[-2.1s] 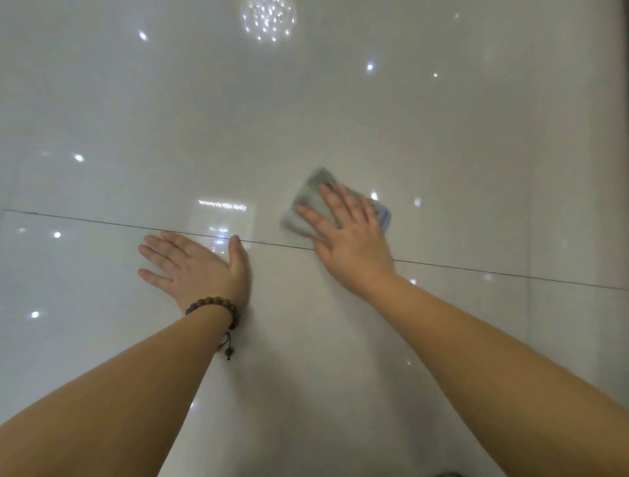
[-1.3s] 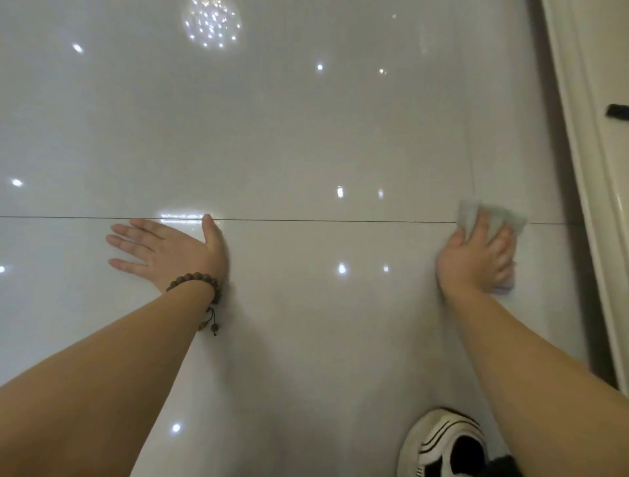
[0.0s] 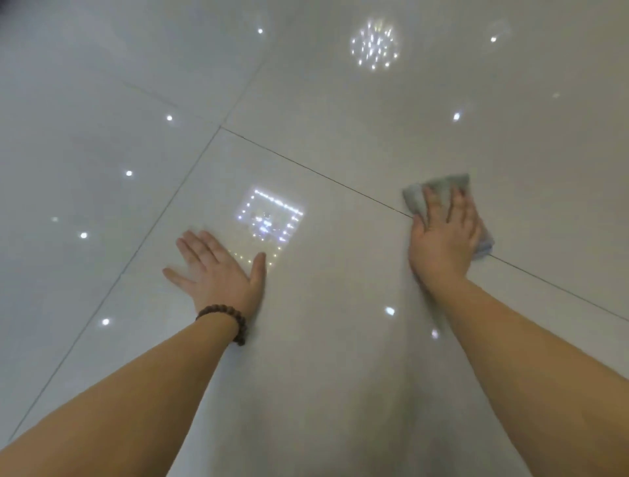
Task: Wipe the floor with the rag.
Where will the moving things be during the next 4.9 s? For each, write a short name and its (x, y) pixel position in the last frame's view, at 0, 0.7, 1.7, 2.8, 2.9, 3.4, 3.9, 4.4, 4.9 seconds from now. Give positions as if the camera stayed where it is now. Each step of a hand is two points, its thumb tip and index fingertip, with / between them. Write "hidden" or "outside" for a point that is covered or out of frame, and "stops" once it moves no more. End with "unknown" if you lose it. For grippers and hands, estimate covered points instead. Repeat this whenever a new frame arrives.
gray-blue rag: (447, 212) (272, 286) (289, 168) (514, 287) (463, 293) outside outside outside outside
left hand: (255, 252)/(198, 237) (196, 308)/(99, 291) (201, 318)/(91, 289) (331, 392)/(245, 320) (347, 400)/(257, 323) (349, 405)/(260, 323) outside/(335, 403) outside/(338, 404) outside/(403, 422)
right hand: (419, 216)/(431, 189) (263, 317)/(241, 297) (272, 186)/(273, 157) (480, 277)/(502, 258) (429, 291)/(449, 265) (610, 386)/outside outside/(578, 458) outside outside

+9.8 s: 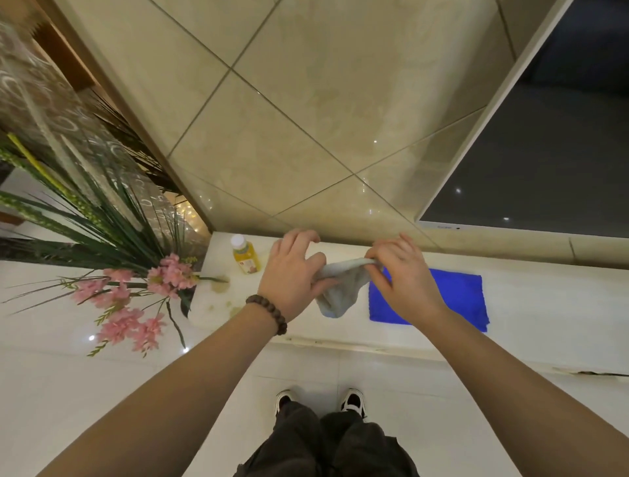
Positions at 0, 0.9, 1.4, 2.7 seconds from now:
gray-blue rag: (343, 283) (328, 285) stops
left hand: (333, 275)/(315, 271) (294, 274)/(289, 266) (298, 296)/(303, 288) (327, 289)/(322, 271)
right hand: (369, 261)/(369, 262) (350, 277)/(355, 269) (357, 303)/(347, 287) (332, 287)/(341, 270)

